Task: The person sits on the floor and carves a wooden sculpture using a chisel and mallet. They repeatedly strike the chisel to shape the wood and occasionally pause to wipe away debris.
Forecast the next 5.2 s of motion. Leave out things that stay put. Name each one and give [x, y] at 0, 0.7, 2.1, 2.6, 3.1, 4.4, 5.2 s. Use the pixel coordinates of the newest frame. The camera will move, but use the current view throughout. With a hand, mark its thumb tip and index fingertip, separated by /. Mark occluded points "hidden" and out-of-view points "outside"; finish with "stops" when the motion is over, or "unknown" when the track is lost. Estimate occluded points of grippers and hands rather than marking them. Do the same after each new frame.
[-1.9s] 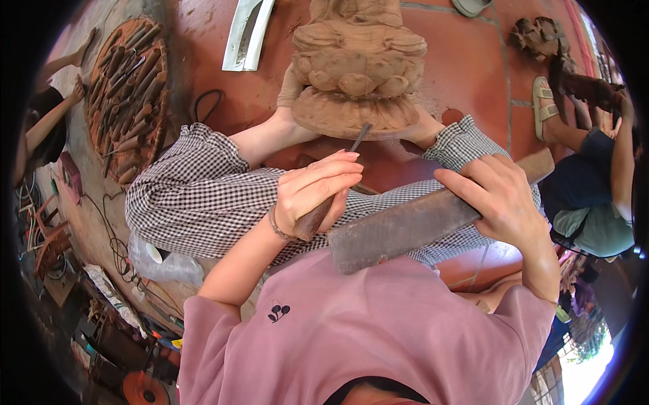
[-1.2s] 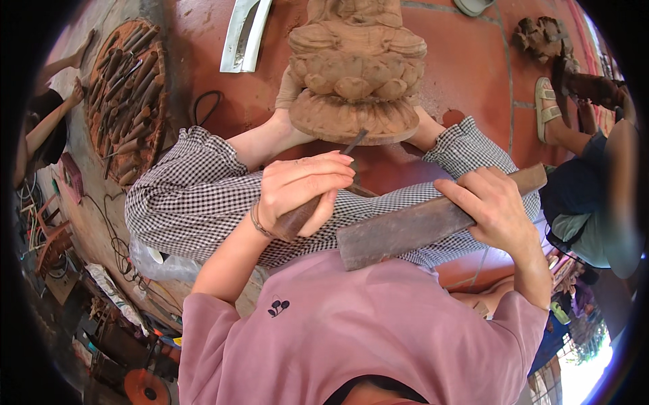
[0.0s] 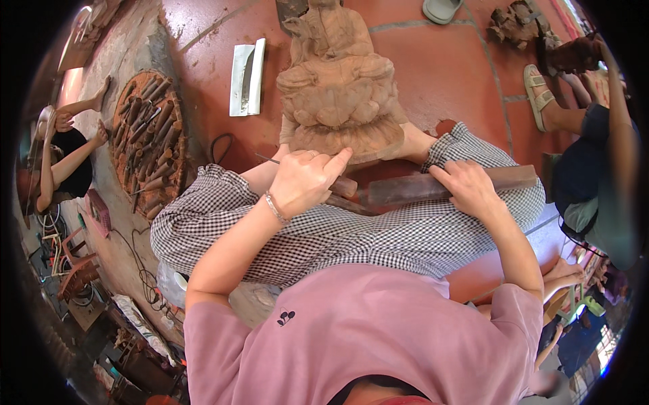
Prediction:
wood-handled chisel: [312, 177] [324, 169] [256, 147] [378, 262] [353, 225] [339, 207] [347, 212]
long wooden mallet: [448, 185] [419, 180] [419, 180] [414, 163] [470, 171] [414, 238] [422, 260]
left hand: [324, 177]/[349, 148] [343, 171]/[348, 151] [284, 140]/[265, 135] [394, 262]/[377, 252] [385, 249]/[359, 244] [357, 231]/[335, 229] [368, 219]/[351, 224]
right hand: [453, 188]/[434, 170] [395, 142]/[394, 115] [409, 146]/[413, 125] [431, 173]/[421, 156] [503, 199]/[495, 164] [473, 220]/[458, 198] [475, 230]/[467, 214]

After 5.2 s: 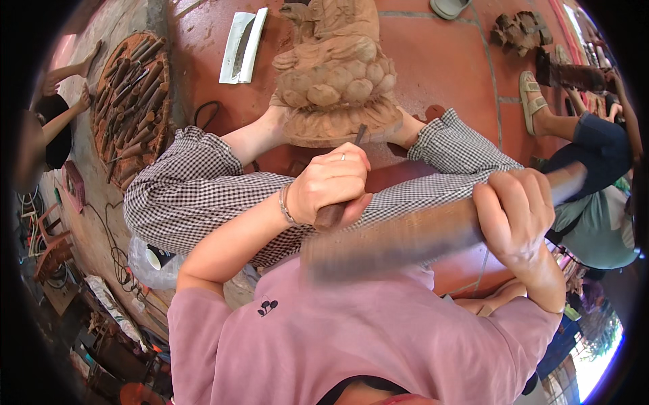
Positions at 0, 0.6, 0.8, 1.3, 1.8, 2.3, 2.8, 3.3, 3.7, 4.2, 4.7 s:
wood-handled chisel: [343, 184] [352, 186] [352, 180] [359, 187] [369, 180] [363, 191] [359, 182] [362, 185] [365, 184] [368, 188] [375, 186]
long wooden mallet: [443, 229] [446, 233] [446, 221] [452, 226] [455, 209] [456, 224] [453, 213] [454, 218] [455, 212] [458, 217] [462, 210]
left hand: [364, 193]/[348, 197] [374, 196]/[357, 202] [371, 194]/[357, 202] [383, 194]/[367, 202] [387, 202]/[375, 203] [392, 203]/[368, 206] [385, 200]/[362, 199] [394, 199]/[366, 200] [401, 196]/[369, 200] [401, 201]/[372, 204] [405, 192]/[380, 199]
right hand: [479, 210]/[478, 190] [479, 203]/[480, 191] [479, 199]/[479, 185] [480, 197]/[480, 185] [476, 188]/[477, 174] [474, 199]/[486, 176] [480, 187]/[488, 170] [479, 193]/[486, 178] [473, 188]/[481, 174] [477, 191]/[490, 172] [484, 184]/[494, 172]

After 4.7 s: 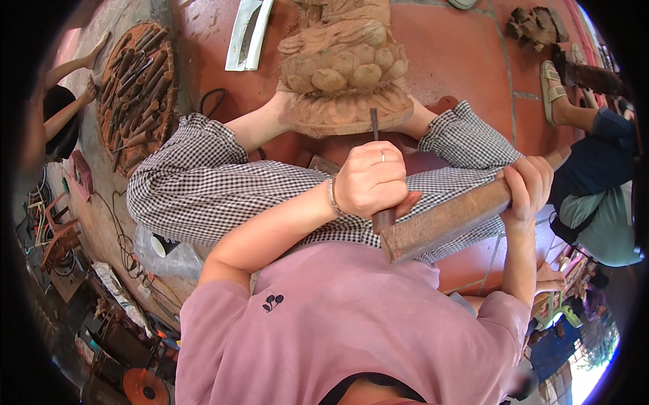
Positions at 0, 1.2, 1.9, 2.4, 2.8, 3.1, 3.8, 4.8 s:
wood-handled chisel: [380, 177] [399, 187] [382, 176] [384, 162] [384, 174] [381, 169] [384, 168] [389, 166]
long wooden mallet: [471, 208] [474, 212] [475, 215] [495, 228] [473, 203] [460, 188] [463, 197] [463, 188]
left hand: [411, 186]/[385, 192] [429, 218]/[401, 212] [413, 189]/[385, 193] [412, 175]/[389, 181] [412, 184]/[395, 190] [414, 179]/[392, 186] [413, 173]/[396, 180] [424, 175]/[400, 183]
right hand: [495, 181]/[506, 169] [490, 164]/[506, 166] [491, 161]/[503, 161] [486, 168]/[507, 174] [470, 160]/[495, 159] [472, 157]/[490, 148] [476, 153]/[491, 156] [475, 150]/[493, 146]

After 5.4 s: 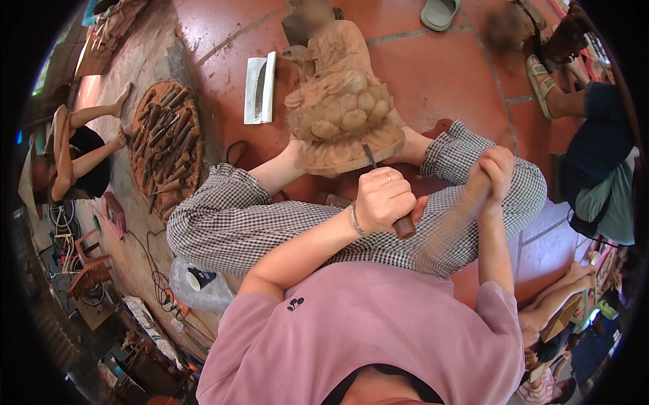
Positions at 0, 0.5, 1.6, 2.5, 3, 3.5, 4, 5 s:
long wooden mallet: [461, 213] [453, 201] [486, 211] [466, 210] [454, 201] [473, 208] [488, 215] [477, 212]

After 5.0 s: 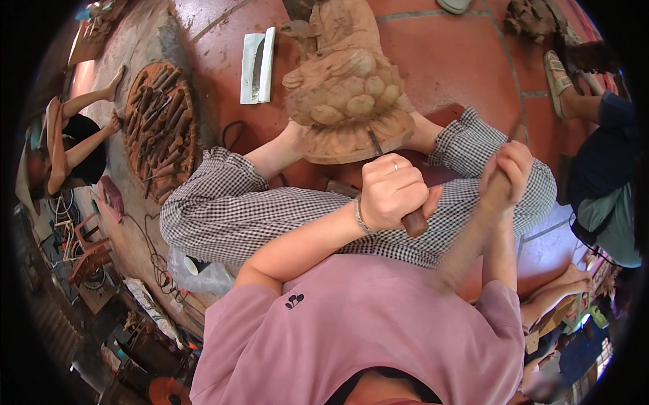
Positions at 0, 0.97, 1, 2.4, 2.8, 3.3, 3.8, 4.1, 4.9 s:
wood-handled chisel: [394, 185] [394, 181] [393, 182] [382, 193] [385, 191] [388, 188] [387, 186] [389, 184] [403, 171]
long wooden mallet: [485, 215] [502, 223] [503, 221] [485, 217] [468, 210] [468, 208] [467, 203] [464, 200] [495, 209]
left hand: [428, 187]/[407, 199] [429, 181]/[407, 193] [429, 181]/[407, 193] [417, 199]/[395, 209] [422, 194]/[398, 205] [427, 192]/[403, 203] [427, 190]/[401, 201] [428, 197]/[401, 202] [440, 164]/[417, 182]
right hand: [490, 152]/[501, 158] [483, 164]/[504, 167] [483, 159]/[499, 164] [483, 153]/[494, 160] [486, 152]/[494, 158] [484, 154]/[496, 159] [485, 152]/[495, 159] stops

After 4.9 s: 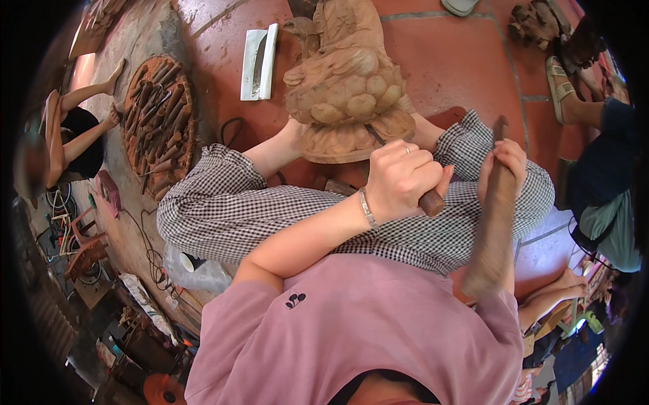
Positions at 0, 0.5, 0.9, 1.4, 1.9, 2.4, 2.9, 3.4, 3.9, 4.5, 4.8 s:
wood-handled chisel: [404, 172] [402, 170] [405, 174] [404, 169] [400, 168] [398, 170] [405, 191] [399, 179] [397, 175] [394, 170] [410, 197]
long wooden mallet: [494, 213] [490, 211] [511, 209] [479, 192] [472, 193] [488, 203] [470, 198] [492, 208] [494, 217] [488, 212] [474, 198]
left hand: [440, 167]/[418, 183] [441, 161]/[419, 179] [445, 167]/[424, 184] [443, 162]/[421, 179] [439, 164]/[417, 181] [433, 168]/[411, 184] [426, 212]/[411, 206] [437, 180]/[417, 190] [430, 174]/[410, 185] [430, 171]/[408, 180] [427, 231]/[423, 217]

